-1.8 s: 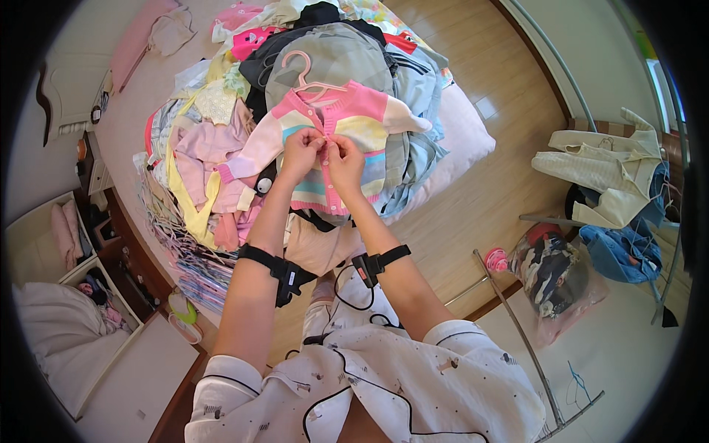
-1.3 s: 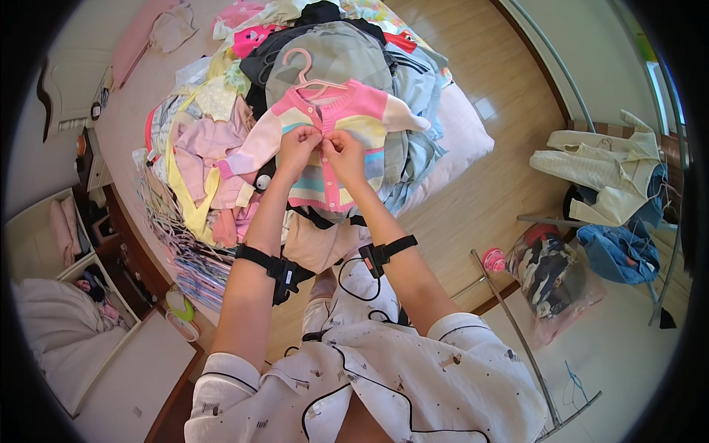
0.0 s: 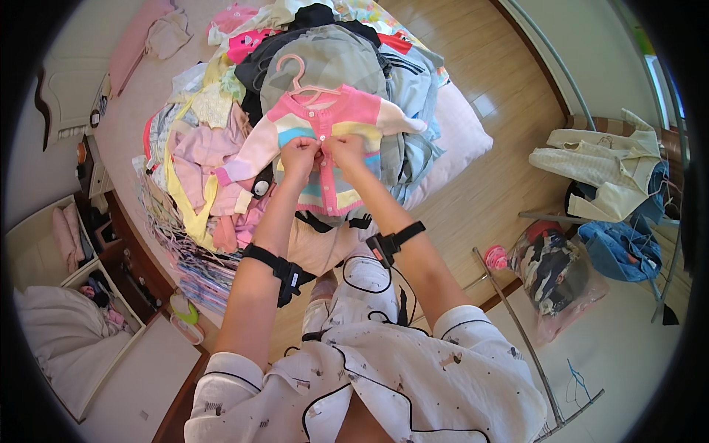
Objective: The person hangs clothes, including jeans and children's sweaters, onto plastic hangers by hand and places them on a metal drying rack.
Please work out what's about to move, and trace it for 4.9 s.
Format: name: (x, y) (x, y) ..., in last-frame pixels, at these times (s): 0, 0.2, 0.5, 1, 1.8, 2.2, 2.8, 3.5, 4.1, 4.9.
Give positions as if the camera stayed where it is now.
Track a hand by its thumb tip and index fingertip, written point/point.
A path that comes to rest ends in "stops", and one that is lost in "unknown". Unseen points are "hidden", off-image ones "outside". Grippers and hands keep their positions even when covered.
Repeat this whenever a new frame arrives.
pastel striped cardigan: (323, 147) (326, 150) (323, 156) (320, 208) (340, 407) (449, 400) (644, 171) (612, 193) stops
pink plastic hanger: (299, 84) (299, 84) (293, 90) (281, 132) (364, 302) (552, 307) (681, 187) hidden hidden hidden
coral pink buttoned cardigan: (225, 233) (225, 233) (225, 233) (225, 233) (225, 233) (225, 233) (225, 233) (225, 233) (238, 239) (258, 255)
left hand: (317, 141)/(316, 144) (307, 144)/(305, 142) (300, 150)/(297, 145) (244, 179)/(243, 175) (244, 329)/(234, 312) (411, 324)/(418, 297) (487, 114)/(478, 103) (277, 206)/(275, 202) (249, 247)/(225, 236) (255, 259)/(260, 253)
right hand: (328, 137)/(330, 141) (369, 97)/(375, 90) (363, 112)/(369, 111) (391, 195)/(395, 181) (431, 411)/(446, 393) (518, 393)/(518, 374) (643, 183)/(638, 180) (414, 140)/(416, 122) (288, 259)/(282, 242) (267, 259)/(265, 257)

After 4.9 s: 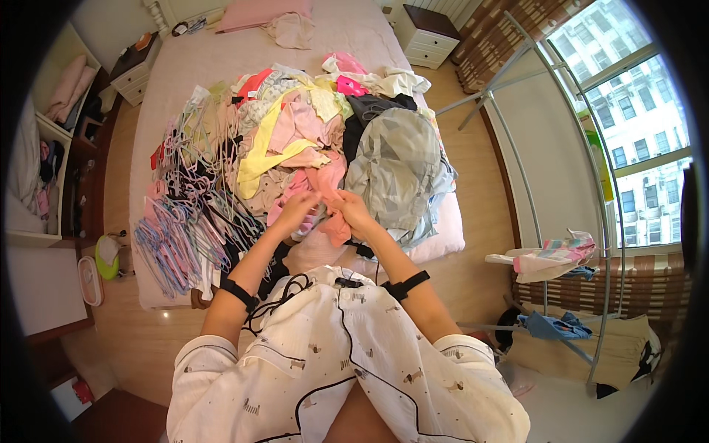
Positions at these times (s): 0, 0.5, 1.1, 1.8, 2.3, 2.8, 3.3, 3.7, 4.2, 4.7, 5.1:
coral pink buttoned cardigan: (330, 194) (329, 191) (313, 204) (329, 238) (333, 212) (325, 195) stops
black padded hanger: hidden hidden hidden hidden hidden hidden hidden (262, 237) (243, 228) (263, 225) (266, 229)
thin pale lilac hanger: hidden hidden hidden hidden hidden hidden (261, 258) (262, 255) (262, 252) (271, 239) (270, 246)
left hand: (319, 198)/(318, 201) (332, 206)/(336, 207) (279, 235)/(284, 224) (290, 244)/(291, 235) (290, 185)/(286, 192) (247, 224)/(249, 226) (252, 244)/(257, 240) (266, 241)/(261, 235) (248, 226)/(247, 229) (260, 223)/(259, 219) (256, 225)/(255, 218)
right hand: (331, 203)/(327, 202) (327, 196)/(325, 192) (336, 190)/(330, 187) (394, 218)/(385, 211) (399, 169)/(396, 162) (339, 214)/(336, 198) (306, 222)/(306, 205) (306, 229)/(309, 209) (295, 235)/(291, 228) (294, 237)/(290, 232) (292, 247)/(288, 234)

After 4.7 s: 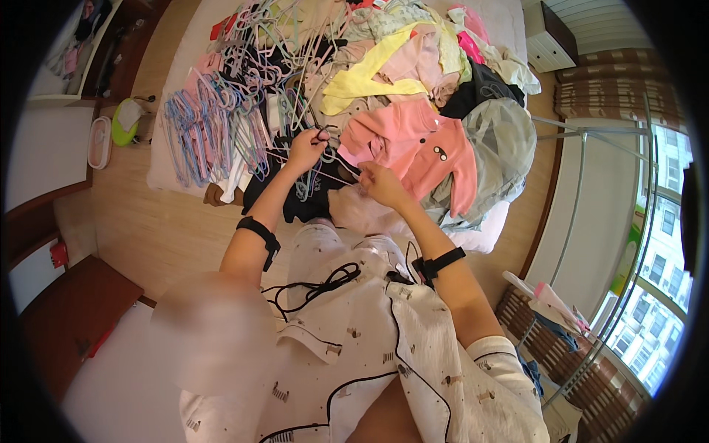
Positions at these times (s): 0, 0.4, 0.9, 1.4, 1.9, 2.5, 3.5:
coral pink buttoned cardigan: (412, 146) (412, 146) (412, 146) (412, 146) (412, 146) (421, 147) (504, 155)
black padded hanger: (330, 146) (331, 153) (328, 159) (358, 126) (492, 153) (504, 177) (513, 174)
thin pale lilac hanger: (332, 166) (327, 172) (320, 191) (310, 185) (305, 162) hidden hidden
left hand: (325, 142)/(326, 137) (322, 144)/(324, 135) (311, 156)/(316, 156) (312, 149)/(312, 155) (313, 133)/(301, 132) (424, 110)/(412, 109) (483, 162)/(526, 139)
right hand: (363, 177)/(360, 168) (351, 184)/(352, 166) (330, 168)/(335, 163) (371, 148)/(373, 150) (493, 165)/(491, 156) (502, 186)/(502, 177) (507, 180)/(505, 162)

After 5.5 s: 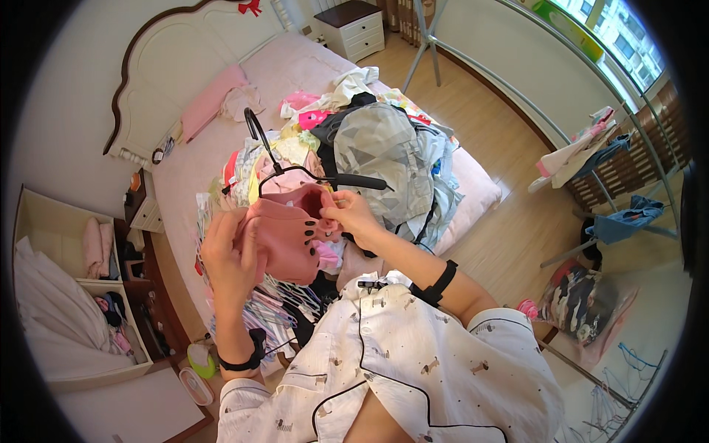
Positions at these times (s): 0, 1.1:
right hand: (321, 205)/(326, 199) (372, 175)/(377, 177)

